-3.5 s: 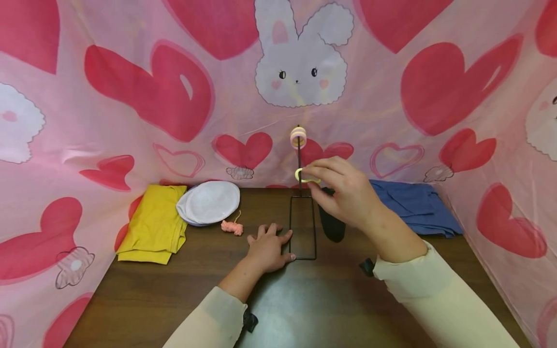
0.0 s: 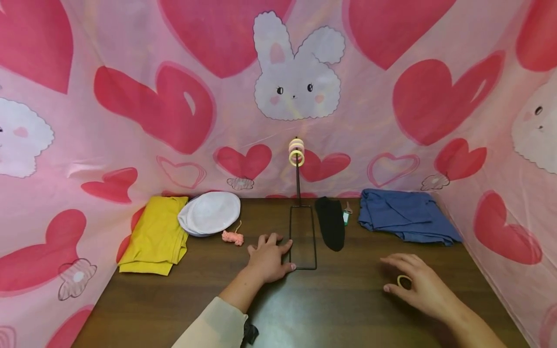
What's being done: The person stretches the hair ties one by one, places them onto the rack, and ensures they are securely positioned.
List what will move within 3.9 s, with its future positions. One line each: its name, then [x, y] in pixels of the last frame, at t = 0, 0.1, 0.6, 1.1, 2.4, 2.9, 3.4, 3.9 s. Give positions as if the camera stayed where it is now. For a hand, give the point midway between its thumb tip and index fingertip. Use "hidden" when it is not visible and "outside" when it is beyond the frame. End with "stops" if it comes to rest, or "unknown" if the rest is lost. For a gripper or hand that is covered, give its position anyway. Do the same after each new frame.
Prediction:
pale yellow hair tie: [405, 283] [405, 283] [405, 283] [402, 281] [329, 230] [312, 209] [302, 198] [300, 181]
right hand: [385, 277] [389, 279] [400, 285] [399, 281] [327, 232] [310, 212] [301, 201] [297, 183]

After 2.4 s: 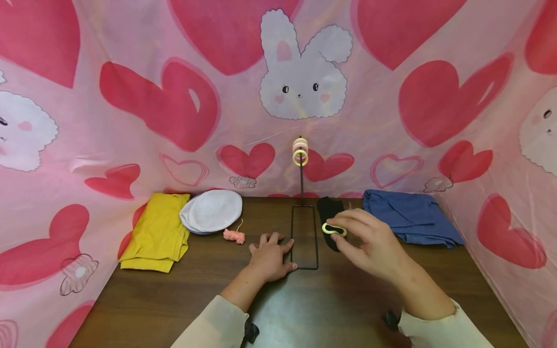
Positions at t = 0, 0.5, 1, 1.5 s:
pale yellow hair tie: [334, 230] [318, 208] [307, 197] [305, 180]
right hand: [331, 232] [314, 211] [305, 200] [301, 182]

